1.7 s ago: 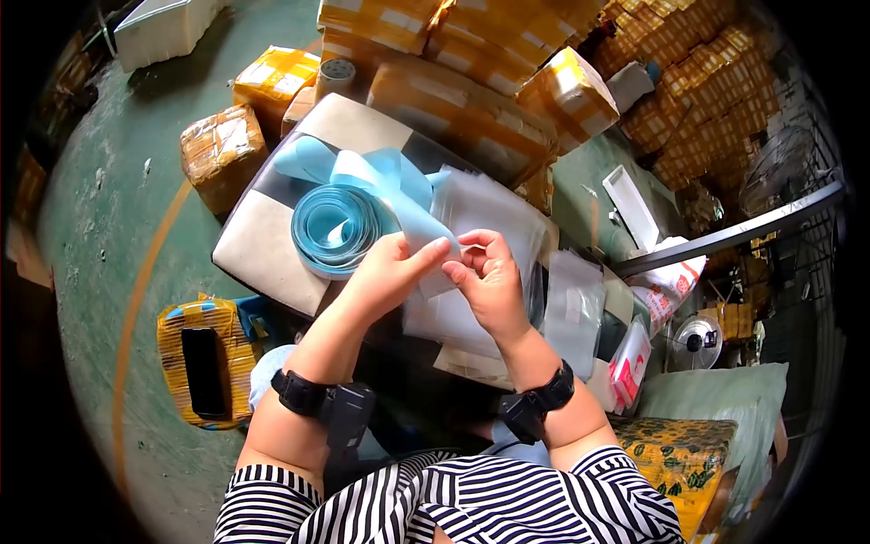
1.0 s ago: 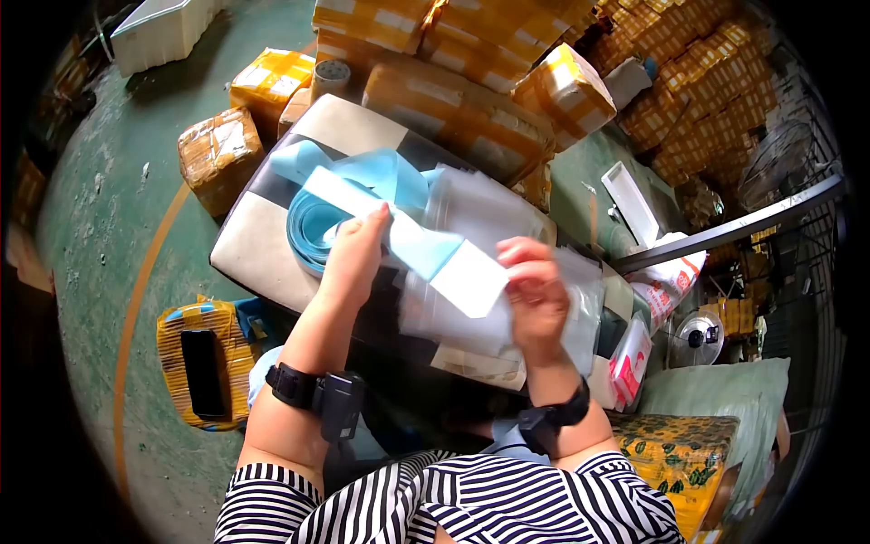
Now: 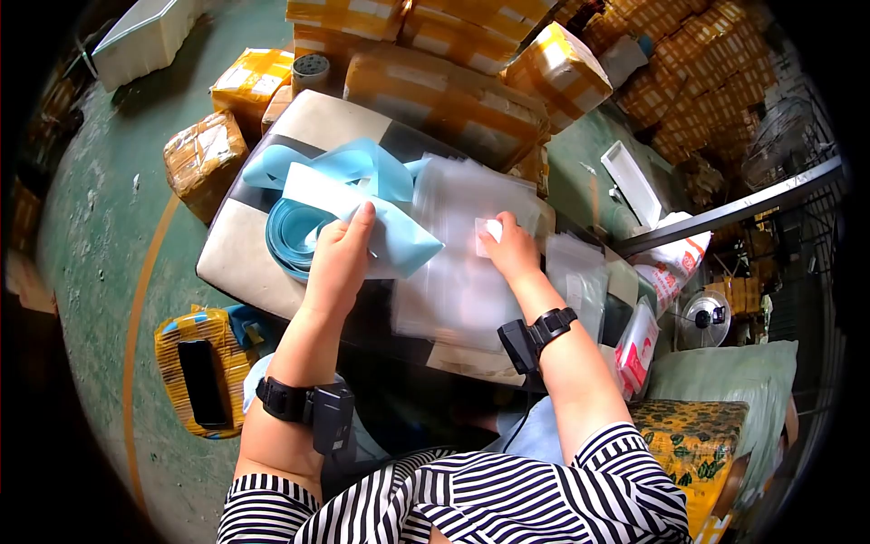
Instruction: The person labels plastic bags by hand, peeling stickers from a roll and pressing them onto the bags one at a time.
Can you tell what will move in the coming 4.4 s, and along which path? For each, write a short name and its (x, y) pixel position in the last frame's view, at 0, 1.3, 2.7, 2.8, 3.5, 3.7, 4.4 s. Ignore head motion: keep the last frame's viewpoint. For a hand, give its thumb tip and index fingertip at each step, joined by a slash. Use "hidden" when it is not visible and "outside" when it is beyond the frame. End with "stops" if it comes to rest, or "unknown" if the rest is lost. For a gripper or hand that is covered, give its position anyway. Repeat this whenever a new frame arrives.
roll of stickers on light blue backing strip: (337, 204) (343, 205) (331, 206) (328, 206) (396, 239) (454, 284) (444, 359)
white label sticker: (487, 237) (491, 258) (572, 296) stops
clear plastic bag: (458, 258) (464, 265) (571, 306) stops
left hand: (365, 202)/(380, 234) (370, 206)/(386, 231) (378, 212)/(393, 230) (420, 256)/(415, 237) (377, 245)/(373, 197) (415, 276)/(433, 239) (467, 437)/(459, 420)
right hand: (487, 233)/(500, 216) (524, 256)/(534, 252) (428, 272)/(429, 232) (427, 271)/(431, 227) (731, 362)/(731, 364) (706, 410)/(695, 423) (532, 461)/(558, 444)

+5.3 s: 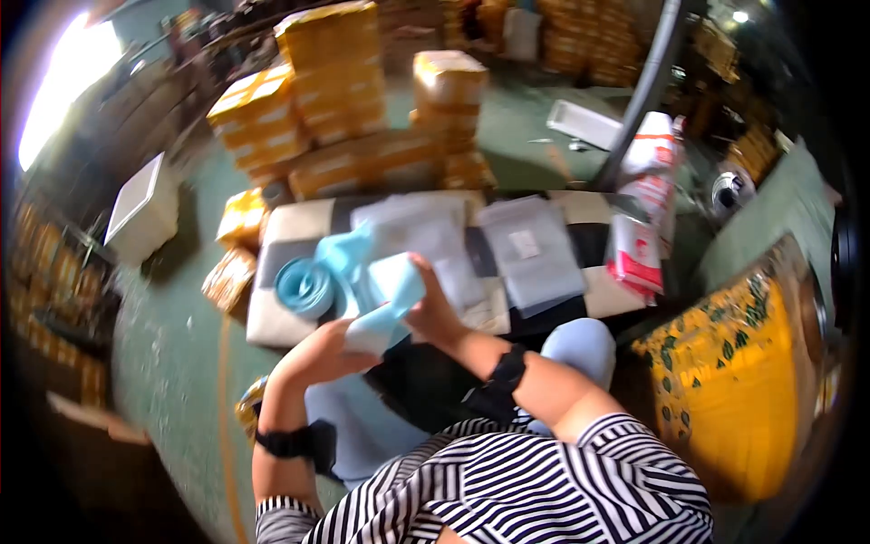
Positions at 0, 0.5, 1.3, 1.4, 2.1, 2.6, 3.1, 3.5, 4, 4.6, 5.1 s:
roll of stickers on light blue backing strip: (353, 283) (341, 281) (300, 271) (305, 274) (309, 282) (315, 286) (307, 288) (313, 287) stops
white label sticker: hidden hidden hidden hidden (414, 294) (429, 333) (409, 301) (416, 305) (420, 310) (431, 309) (427, 311)
left hand: (375, 362)/(374, 333) (347, 318)/(352, 314) (268, 262)/(275, 251) (277, 265)/(286, 256) (386, 310)/(389, 267) (404, 309)/(416, 325) (369, 276)/(386, 291) (372, 279)/(386, 296) (383, 281)/(392, 305) stops
right hand: (390, 300)/(411, 261) (387, 356)/(377, 337) (499, 328)/(488, 332) (480, 364)/(474, 368) (432, 322)/(429, 326) (414, 315)/(406, 314) (386, 287)/(382, 265) (400, 291)/(392, 276) (406, 294)/(400, 286) stops

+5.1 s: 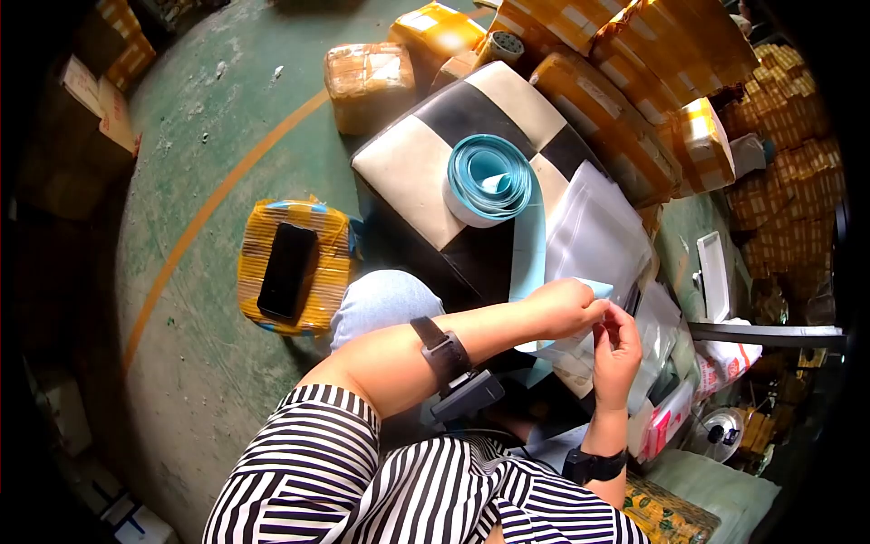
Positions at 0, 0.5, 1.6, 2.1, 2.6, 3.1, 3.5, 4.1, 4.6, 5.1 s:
roll of stickers on light blue backing strip: (514, 204) (518, 205) (513, 210) (514, 209) (521, 211) (528, 214) (548, 218) (540, 217) (531, 211) (528, 211)
white label sticker: (578, 343) (576, 341) (598, 260) (599, 264) (598, 260) (633, 277) (647, 343) (659, 339) stops
clear plastic bag: (595, 248) (595, 248) (595, 248) (595, 248) (582, 265) (619, 289) (636, 355) (668, 338) stops
white label sticker: hidden hidden hidden hidden hidden hidden hidden hidden (586, 312) (617, 305)
left hand: (609, 305)/(580, 319) (601, 296)/(580, 307) (582, 328)/(555, 328) (583, 329)/(554, 329) (591, 315)/(559, 314) (589, 294)/(560, 296) (591, 279)/(575, 290) (588, 245)/(595, 259) (596, 266)/(592, 288) (578, 235)/(581, 257)
right hand: (600, 327)/(604, 314) (608, 327)/(610, 322) (617, 247)/(620, 250) (625, 254)/(636, 246) (614, 293)/(632, 293) (669, 310)/(664, 312) (665, 368)/(661, 370) (571, 335)/(567, 322) (591, 315)/(606, 294) (617, 320)/(627, 317)

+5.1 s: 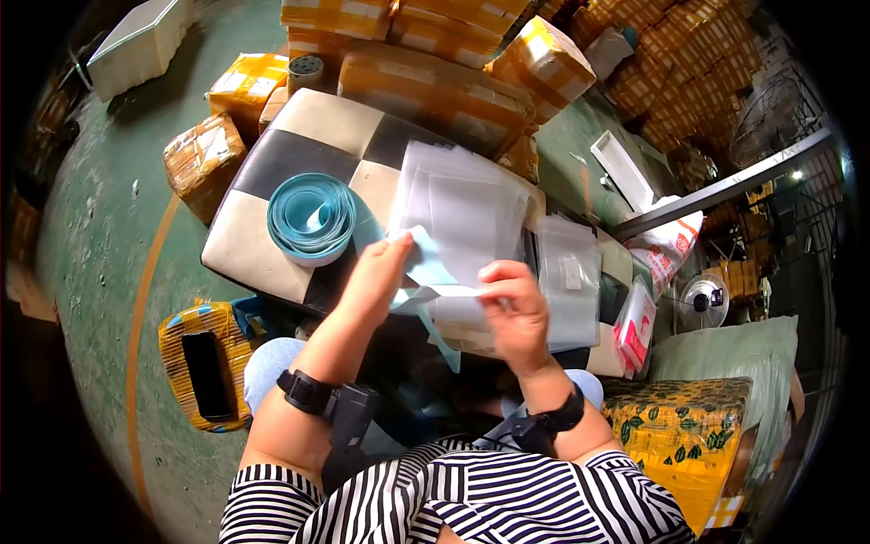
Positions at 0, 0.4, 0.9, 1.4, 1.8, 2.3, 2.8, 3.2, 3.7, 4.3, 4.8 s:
white label sticker: (455, 291) (500, 230) (479, 228) (479, 234) (479, 234) (573, 217) (568, 273) stops
clear plastic bag: (457, 234) (457, 234) (457, 234) (457, 234) (461, 248) (572, 245) (567, 286) (568, 278) stops
white label sticker: hidden hidden hidden hidden hidden hidden hidden hidden (419, 292) (468, 288) (467, 225)
left hand: (406, 231)/(424, 247) (420, 242)/(412, 269) (432, 252)/(415, 277) (436, 253)/(421, 276) (437, 251)/(423, 275) (425, 250)/(417, 271) (430, 245)/(433, 260) (382, 220)/(403, 230) (409, 239)/(418, 264) (382, 219)/(396, 232) (393, 225)/(393, 246)
right hand: (480, 296)/(486, 291) (508, 214)/(509, 213) (480, 214)/(486, 209) (458, 246)/(474, 212) (502, 246)/(525, 229) (609, 234)/(605, 234) (594, 264)/(601, 251) (430, 302)/(432, 275) (433, 291)/(430, 265) (498, 289)/(506, 283) (477, 210)/(479, 211)

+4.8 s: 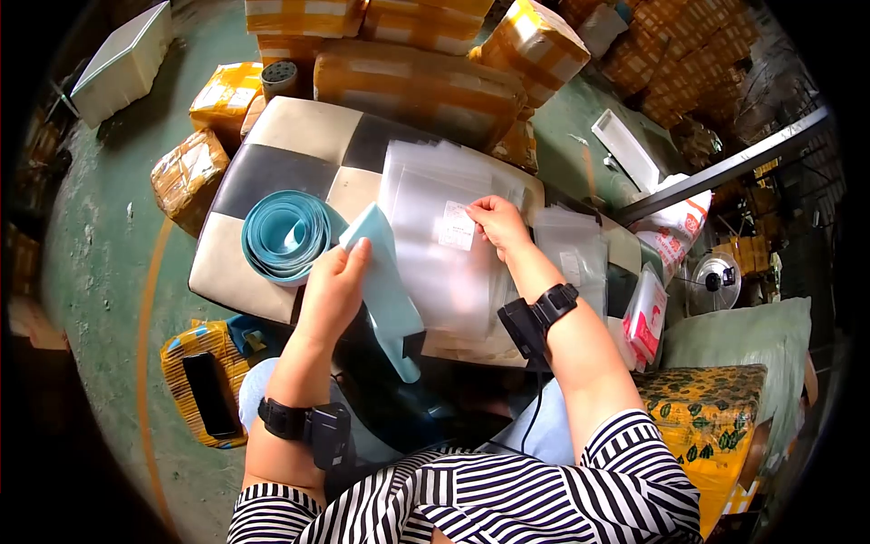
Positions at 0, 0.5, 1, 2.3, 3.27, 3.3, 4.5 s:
roll of stickers on light blue backing strip: (326, 248) (320, 249) (318, 252) (350, 252) (310, 252) (309, 253) (318, 245)
white label sticker: (457, 226) (451, 221) (453, 226) (569, 265) stops
clear plastic bag: (439, 245) (439, 245) (440, 247) (572, 283) stops
white label sticker: hidden hidden hidden hidden (389, 300) (388, 300) (459, 218)
left hand: (366, 242)/(371, 262) (376, 249)/(377, 270) (376, 249)/(375, 269) (392, 245)/(392, 264) (380, 253)/(391, 281) (380, 253)/(391, 282) (350, 233)/(357, 261)
right hand: (467, 209)/(468, 210) (459, 214)/(470, 200) (473, 236)/(511, 214) (596, 269)/(597, 271) (414, 304)/(404, 281) (414, 304)/(405, 280) (463, 205)/(467, 206)

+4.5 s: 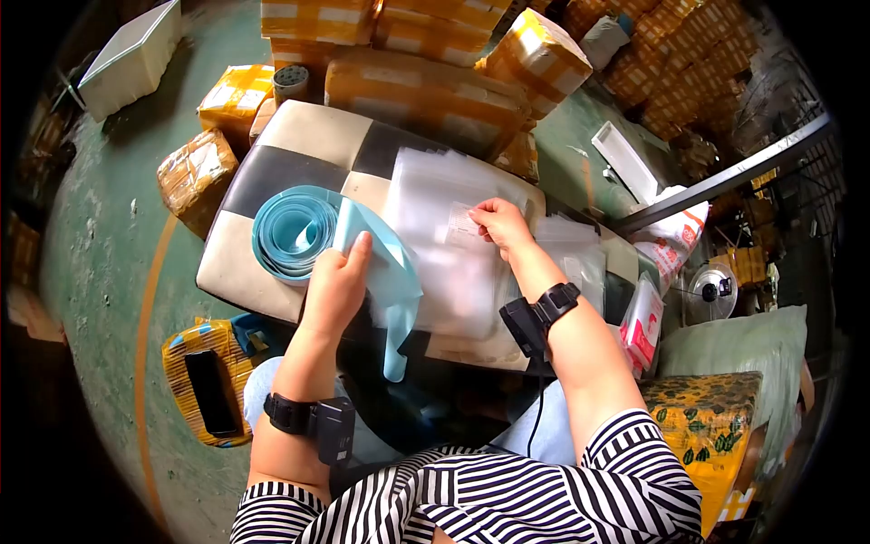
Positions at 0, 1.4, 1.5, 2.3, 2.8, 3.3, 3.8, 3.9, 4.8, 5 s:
white label sticker: (465, 224) (487, 232) (540, 231) (569, 278) stops
clear plastic bag: (446, 248) (473, 253) (542, 255) (572, 287) stops
white label sticker: hidden hidden hidden hidden (401, 284) (405, 281) (500, 226) (473, 232) (454, 231) (457, 234)
left hand: (364, 235)/(368, 262) (382, 242)/(377, 268) (386, 245)/(380, 269) (368, 233)/(393, 247) (387, 249)/(395, 276) (390, 248)/(393, 280) (369, 253)/(351, 278) (370, 251)/(349, 277) (386, 258)/(365, 284) (387, 258)/(366, 285)
right hand: (469, 213)/(473, 214) (530, 246)/(527, 245) (581, 241)/(576, 239) (430, 307)/(417, 292) (415, 288)/(409, 267) (422, 286)/(418, 277) (523, 213)/(522, 211) (486, 215)/(488, 216) (444, 246)/(468, 213) (485, 257)/(505, 250)

